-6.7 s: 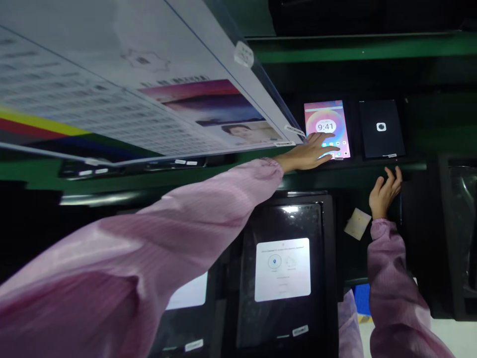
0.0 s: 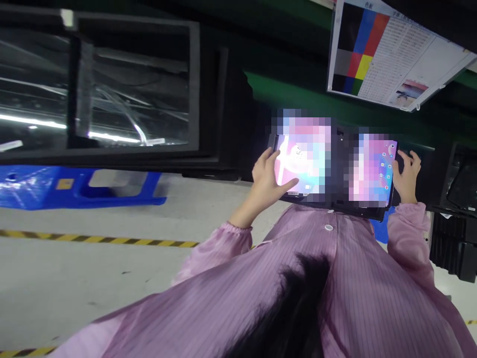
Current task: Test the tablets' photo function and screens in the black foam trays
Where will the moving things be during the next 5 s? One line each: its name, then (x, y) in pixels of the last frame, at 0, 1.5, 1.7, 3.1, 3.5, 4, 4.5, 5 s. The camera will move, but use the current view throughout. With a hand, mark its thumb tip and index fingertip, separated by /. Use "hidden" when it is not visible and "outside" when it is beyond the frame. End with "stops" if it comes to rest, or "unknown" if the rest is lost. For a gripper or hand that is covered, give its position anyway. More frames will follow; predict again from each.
flat black tray with two tablets: (338, 167) (338, 166) (337, 165) (345, 147) (357, 106) (364, 108) (366, 102) (366, 102)
left hand: (298, 181)/(281, 152) (284, 163)/(276, 145) (289, 164)/(278, 143) (262, 136)/(269, 153) unknown
right hand: (394, 163)/(397, 154) (395, 175)/(398, 169) (389, 175)/(397, 168) unknown

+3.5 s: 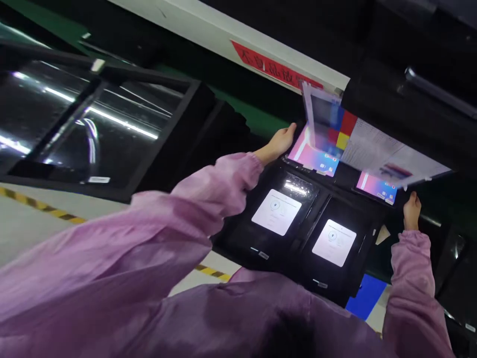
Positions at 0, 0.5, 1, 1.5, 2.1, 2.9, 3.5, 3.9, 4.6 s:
black tablet in clear film: (332, 249) (332, 249) (332, 249) (332, 249) (332, 249) (332, 249) (338, 251) (329, 250) (323, 233)
flat black tray with two tablets: (346, 171) (355, 173) (411, 231) stops
right hand: (416, 196)/(405, 193) (403, 192)/(398, 191) (347, 249)/(376, 236) (349, 246)/(376, 237) (332, 272)/(363, 255) (352, 244)/(369, 237) (362, 225)/(368, 222) (372, 227)/(377, 224) (373, 259)/(359, 233)

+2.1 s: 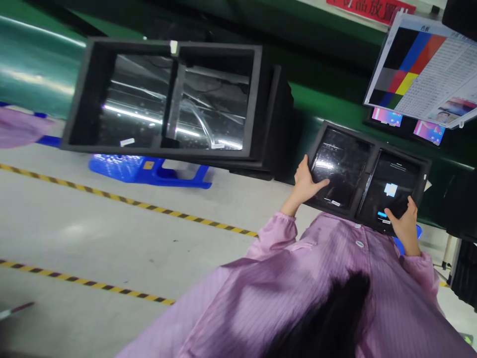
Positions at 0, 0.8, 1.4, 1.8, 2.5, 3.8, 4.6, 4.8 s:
black tablet in clear film: (389, 191) (389, 191) (388, 193) (386, 189) (390, 166) (421, 147) (420, 150) (410, 172)
left hand: (328, 180)/(307, 153) (343, 187)/(349, 178) (375, 186)/(374, 185) (370, 181)/(366, 180) (357, 167)/(356, 156) (378, 208)/(349, 161) (383, 217)/(355, 164) (386, 214)/(372, 181)
right hand: (386, 208)/(408, 195) (398, 187)/(411, 182) (405, 171)/(409, 170) (421, 166)/(422, 165) (442, 173)/(417, 165) (416, 188)/(453, 157) (419, 188)/(449, 163) (459, 174)/(465, 157)

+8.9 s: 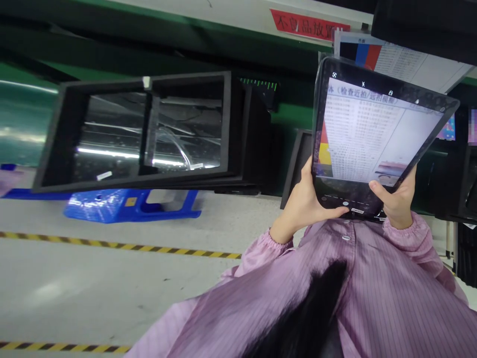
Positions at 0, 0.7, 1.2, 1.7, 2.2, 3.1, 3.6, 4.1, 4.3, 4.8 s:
black tablet in clear film: (374, 139) (374, 146) (357, 154) (320, 171) stops
small white square block: (408, 175) (408, 175) (408, 175) (408, 175) (408, 175) (412, 183) (406, 188) (365, 176) (347, 175) (345, 175)
left hand: (347, 212)/(313, 152) (348, 219)/(314, 151) (291, 188)/(312, 165) (280, 174)/(299, 174) (322, 213)/(325, 208) (360, 212)/(364, 208) (370, 219)/(374, 214) (317, 208)/(320, 204) (327, 210)/(330, 204) (311, 197)/(294, 181)
right hand: (369, 181)/(399, 147) (367, 181)/(397, 148) (371, 174)/(392, 139) (389, 215)/(407, 181) (409, 186)/(423, 174) (414, 187)/(421, 185) (406, 192)/(410, 191) (370, 182)/(375, 178) (350, 181)/(352, 178) (347, 181)/(349, 178)

